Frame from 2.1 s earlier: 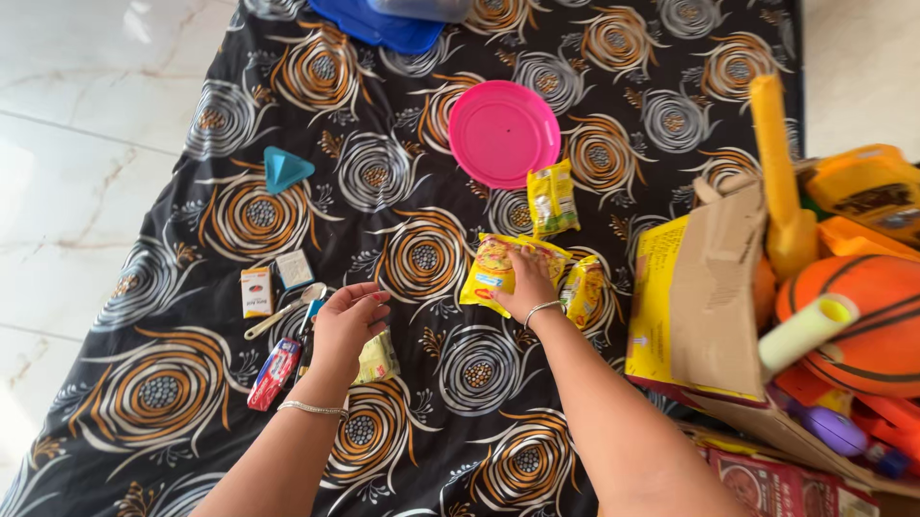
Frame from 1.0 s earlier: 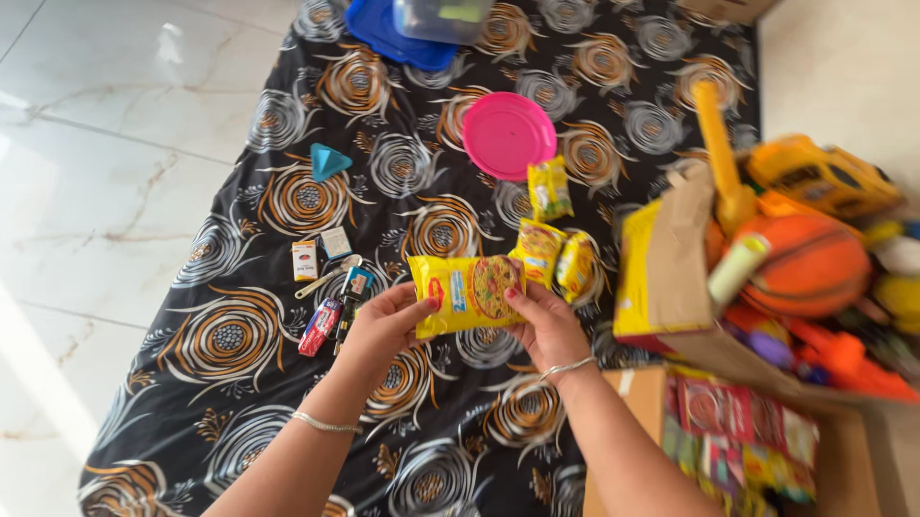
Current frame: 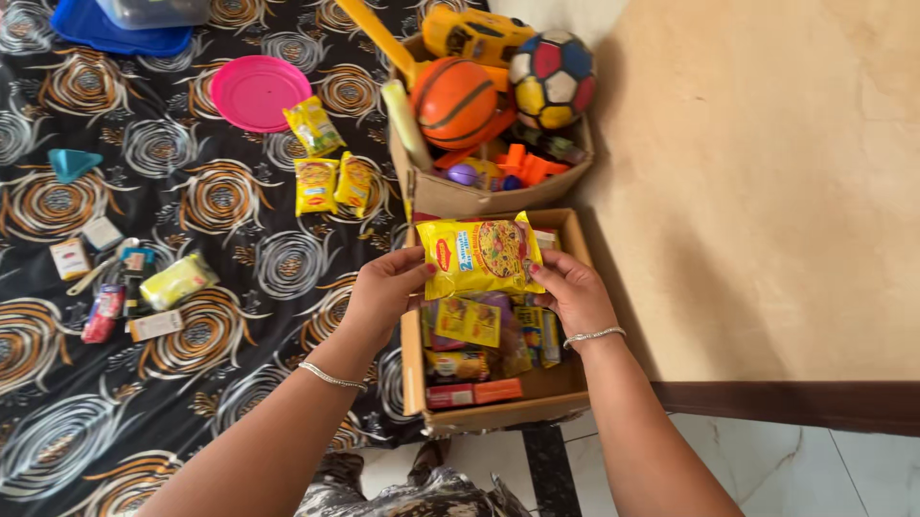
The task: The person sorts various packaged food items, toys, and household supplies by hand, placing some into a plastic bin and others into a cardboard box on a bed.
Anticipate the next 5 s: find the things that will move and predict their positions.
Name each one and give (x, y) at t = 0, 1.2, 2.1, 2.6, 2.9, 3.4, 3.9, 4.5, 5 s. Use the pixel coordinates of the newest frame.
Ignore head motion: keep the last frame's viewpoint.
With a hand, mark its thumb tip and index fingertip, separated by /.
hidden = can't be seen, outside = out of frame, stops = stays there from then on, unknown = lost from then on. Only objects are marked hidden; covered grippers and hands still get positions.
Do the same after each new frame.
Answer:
yellow Maggi noodle packet: (480, 257) (469, 237) (490, 228) stops
green and yellow Scotch-Brite sponge pack: (177, 281) (177, 281) (177, 281) (177, 281) (177, 281) (147, 281) outside outside outside
left hand: (431, 267)/(434, 254) (421, 252)/(424, 243) outside (29, 368)/(42, 356) (51, 335)/(62, 323) (16, 325)/(36, 318) outside outside unknown
right hand: (537, 268)/(530, 255) (517, 252)/(513, 236) (134, 377)/(130, 362) (157, 311)/(161, 300) (181, 288)/(196, 270) (154, 288)/(160, 273) outside outside outside

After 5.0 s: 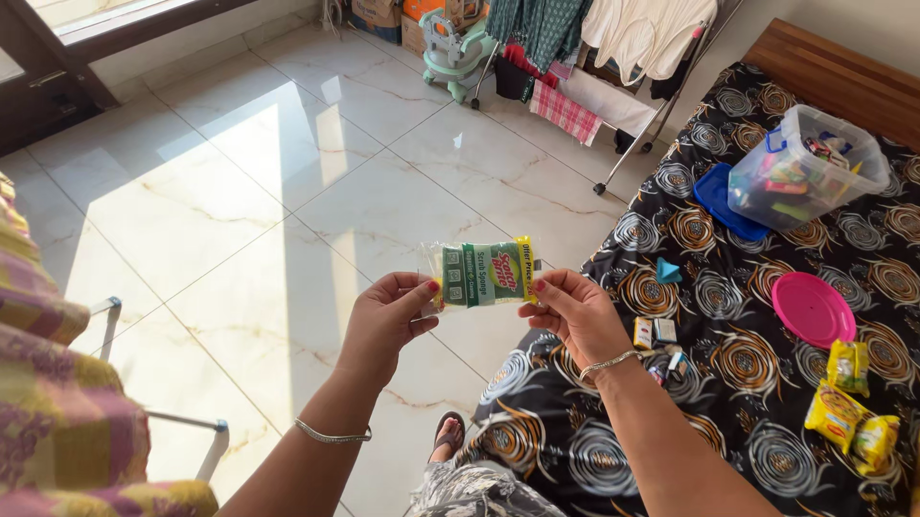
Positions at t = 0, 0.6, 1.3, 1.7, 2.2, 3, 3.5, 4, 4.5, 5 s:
green and yellow Scotch-Brite sponge pack: (484, 273) (447, 126) (535, 44) (631, 26) (726, 17) (847, 81) (851, 158) (850, 190) (869, 180) (869, 180)
left hand: (427, 284)/(429, 284) (401, 125)/(404, 125) (496, 27)/(499, 31) (598, 12)/(599, 16) outside/(699, 3) (828, 56)/(834, 66) (835, 140)/(844, 146) (834, 172)/(843, 174) (873, 151)/(893, 149) (826, 209)/(834, 216)
right hand: (541, 283)/(533, 286) (488, 133)/(486, 136) (563, 63)/(562, 66) (662, 40)/(659, 45) (753, 34)/(750, 40) (850, 96)/(856, 97) (849, 162)/(859, 167) (838, 191)/(854, 200) (858, 175)/(873, 183) (779, 220)/(790, 230)

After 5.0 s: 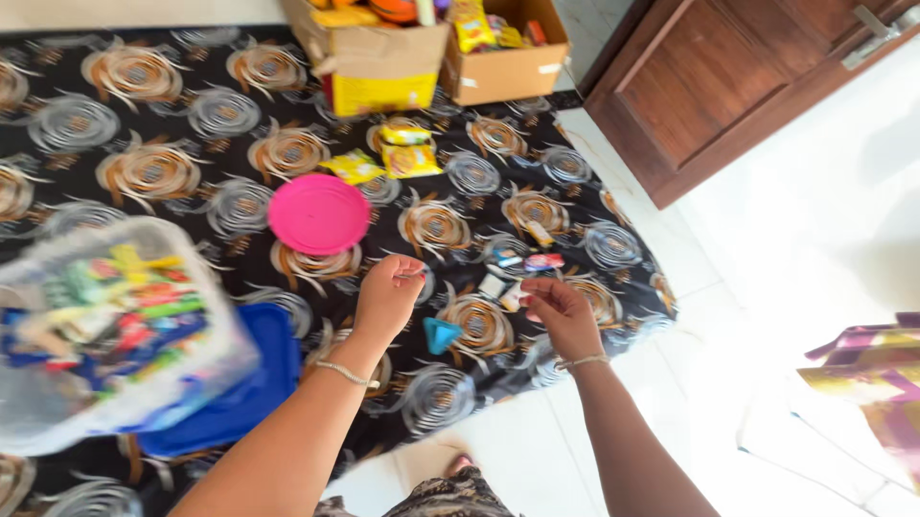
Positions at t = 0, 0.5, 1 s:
left hand: (423, 278)/(420, 267) (488, 287)/(486, 280) (500, 286)/(498, 283)
right hand: (533, 303)/(525, 289) (604, 296)/(598, 285) (579, 287)/(578, 275)

